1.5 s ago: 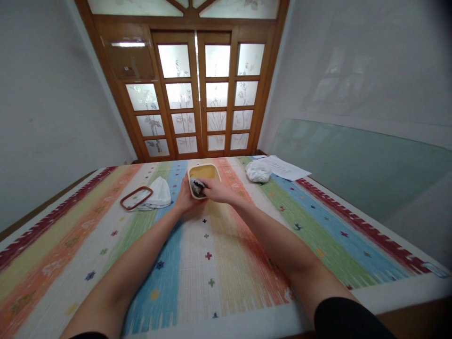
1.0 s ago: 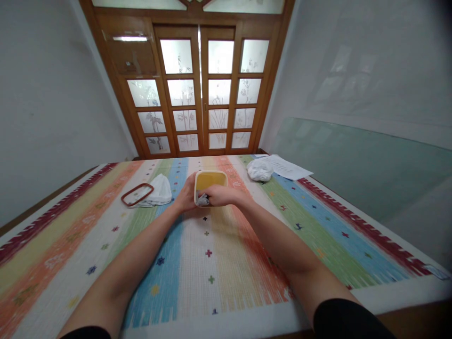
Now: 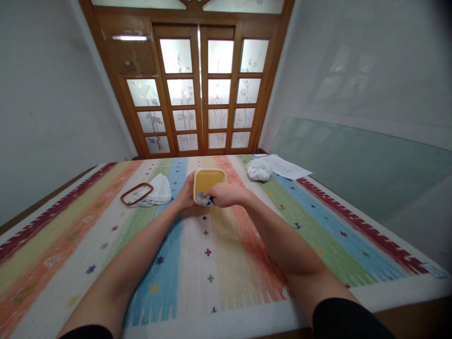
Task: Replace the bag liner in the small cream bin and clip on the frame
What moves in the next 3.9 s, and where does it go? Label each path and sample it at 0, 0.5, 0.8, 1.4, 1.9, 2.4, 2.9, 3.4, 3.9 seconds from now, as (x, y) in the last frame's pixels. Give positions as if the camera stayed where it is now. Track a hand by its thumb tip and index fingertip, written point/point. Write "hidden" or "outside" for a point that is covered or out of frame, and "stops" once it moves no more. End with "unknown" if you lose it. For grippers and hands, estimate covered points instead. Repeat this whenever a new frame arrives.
small cream bin: (210, 186) (212, 187) (205, 180) (195, 180) stops
grey cleaning cloth: (205, 199) (201, 197) (200, 193) (235, 163) (236, 176) (229, 185) stops
left hand: (207, 200)/(200, 174) (207, 202)/(200, 174) (206, 199)/(195, 172) (201, 187)/(186, 168) (200, 188)/(185, 169) (199, 188)/(187, 171) stops
right hand: (215, 200)/(206, 203) (204, 201)/(199, 199) (211, 195)/(202, 198) (245, 154)/(239, 156) (244, 165)/(237, 170) (235, 186)/(232, 180) (237, 177)/(237, 175) (228, 187)/(228, 187) (230, 183)/(229, 183)

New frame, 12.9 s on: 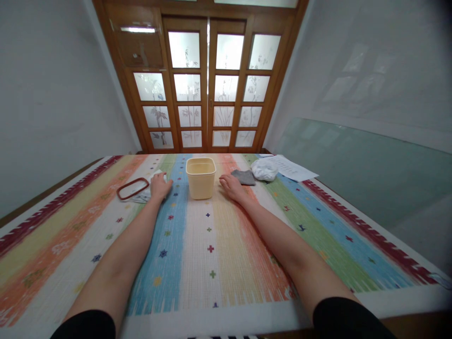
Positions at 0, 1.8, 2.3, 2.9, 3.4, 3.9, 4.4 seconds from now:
white plastic bag liner: (155, 184) hidden (172, 152) (165, 138) (163, 140) (152, 132) (157, 141)
brown bin rim frame: (133, 188) hidden (173, 182) stops
right hand: (222, 180)/(219, 181) (195, 181)/(200, 159) (217, 156)/(213, 168) (214, 163)/(210, 169) (203, 168)/(202, 170) (204, 149)/(201, 151) (191, 159)/(190, 153)

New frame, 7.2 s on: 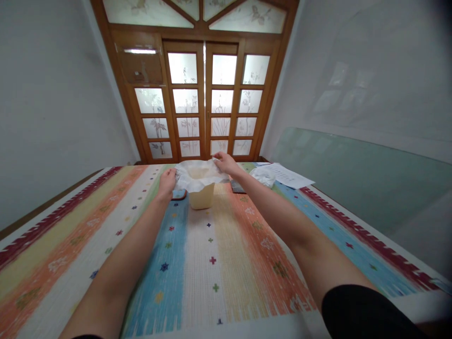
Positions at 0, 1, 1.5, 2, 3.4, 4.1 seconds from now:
white plastic bag liner: (200, 175) (203, 183) (203, 186) (207, 192) stops
left hand: (176, 169)/(177, 173) (194, 169)/(196, 167) unknown
right hand: (216, 161)/(212, 158) (206, 166)/(202, 166) (212, 164)/(204, 171) (220, 169)/(214, 168) (211, 200)/(217, 169) (219, 195)/(215, 171)

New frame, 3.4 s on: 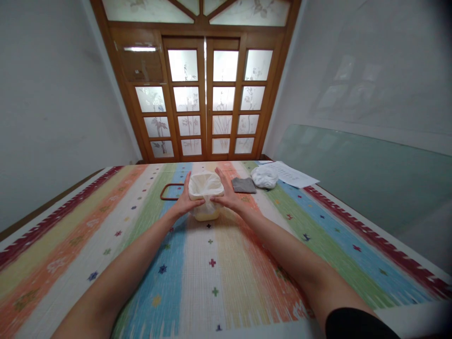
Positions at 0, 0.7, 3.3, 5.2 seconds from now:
white plastic bag liner: (206, 189) (205, 190) (207, 204) (212, 206)
left hand: (205, 201)/(189, 172) (204, 202)/(190, 171) (187, 183)/(193, 170) (195, 183)/(203, 180)
right hand: (209, 201)/(216, 168) (218, 196)/(214, 171) (191, 195)/(194, 196) (203, 197)/(202, 198)

